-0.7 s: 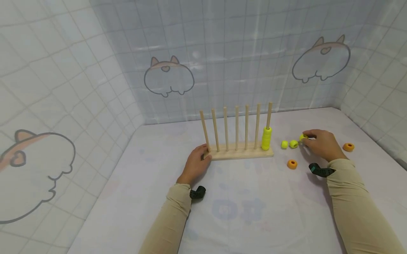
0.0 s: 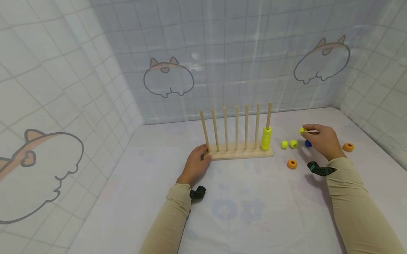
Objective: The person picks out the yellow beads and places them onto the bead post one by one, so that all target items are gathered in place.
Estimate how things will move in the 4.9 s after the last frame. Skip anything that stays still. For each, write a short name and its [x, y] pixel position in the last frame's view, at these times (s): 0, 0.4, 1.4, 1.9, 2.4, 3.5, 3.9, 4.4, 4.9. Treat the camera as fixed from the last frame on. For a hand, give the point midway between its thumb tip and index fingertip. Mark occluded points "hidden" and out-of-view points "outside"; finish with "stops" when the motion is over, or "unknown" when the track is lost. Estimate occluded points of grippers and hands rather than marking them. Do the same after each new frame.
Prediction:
yellow bead: [303, 131] [301, 130] [296, 129] [293, 127] [290, 124] [287, 121] [285, 120] [283, 118] [281, 113]
right hand: [298, 129] [297, 127] [291, 125] [289, 123] [285, 120] [281, 118] [280, 117] [278, 116] [277, 110]

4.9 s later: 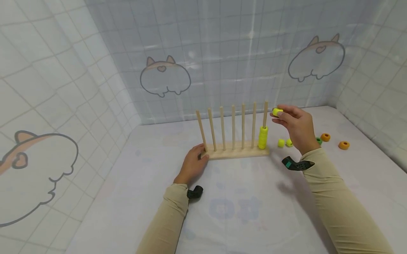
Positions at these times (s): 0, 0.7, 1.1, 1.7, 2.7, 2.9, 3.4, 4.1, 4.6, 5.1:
yellow bead: [277, 112] [275, 101] [273, 99] [270, 97] [268, 99] [268, 99] [267, 101] [266, 103] [265, 125] [265, 125]
right hand: [273, 109] [270, 97] [268, 94] [264, 94] [261, 95] [261, 96] [261, 97] [261, 99] [267, 101] [274, 111]

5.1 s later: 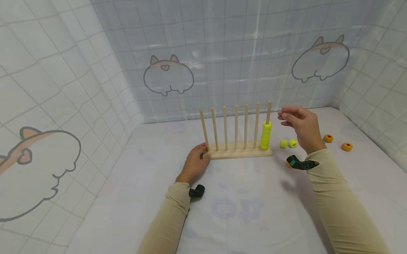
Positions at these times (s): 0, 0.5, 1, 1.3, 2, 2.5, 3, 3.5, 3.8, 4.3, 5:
right hand: [277, 112] [281, 120] [289, 127] [292, 129] [291, 135] [289, 139] [287, 143] [286, 144] [287, 143] [287, 143] [289, 140]

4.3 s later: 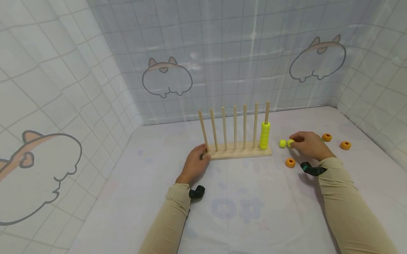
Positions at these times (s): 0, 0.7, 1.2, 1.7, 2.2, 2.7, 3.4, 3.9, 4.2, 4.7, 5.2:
yellow bead: [291, 143] [293, 140] [293, 137] [295, 133] [296, 130] [295, 129] [291, 128] [287, 126] [283, 124] [280, 122] [279, 116]
right hand: [286, 142] [288, 139] [288, 135] [291, 130] [291, 128] [291, 126] [286, 125] [281, 123] [278, 122] [275, 120] [273, 114]

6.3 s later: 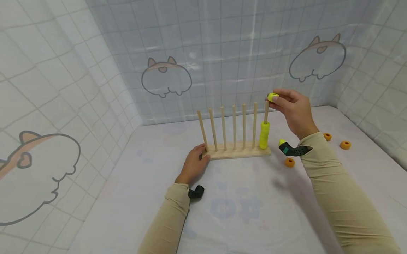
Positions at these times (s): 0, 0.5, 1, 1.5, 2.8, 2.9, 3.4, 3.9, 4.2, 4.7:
yellow bead: [273, 97] [269, 98] [268, 100] [267, 111] [266, 120] stops
right hand: [268, 95] [264, 96] [262, 97] [263, 99] [273, 121] [273, 122] [278, 126] [281, 131] [280, 133] [279, 137]

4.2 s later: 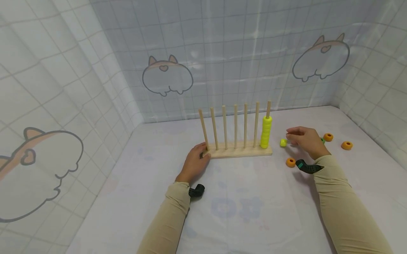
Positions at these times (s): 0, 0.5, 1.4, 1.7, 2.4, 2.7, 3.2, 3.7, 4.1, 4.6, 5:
yellow bead: [284, 143] [284, 143] [283, 141] [283, 142] [285, 138] [286, 137] [286, 136] [285, 134] stops
right hand: [282, 133] [280, 137] [278, 142] [278, 142] [279, 136] [280, 134] [280, 133] [279, 132] stops

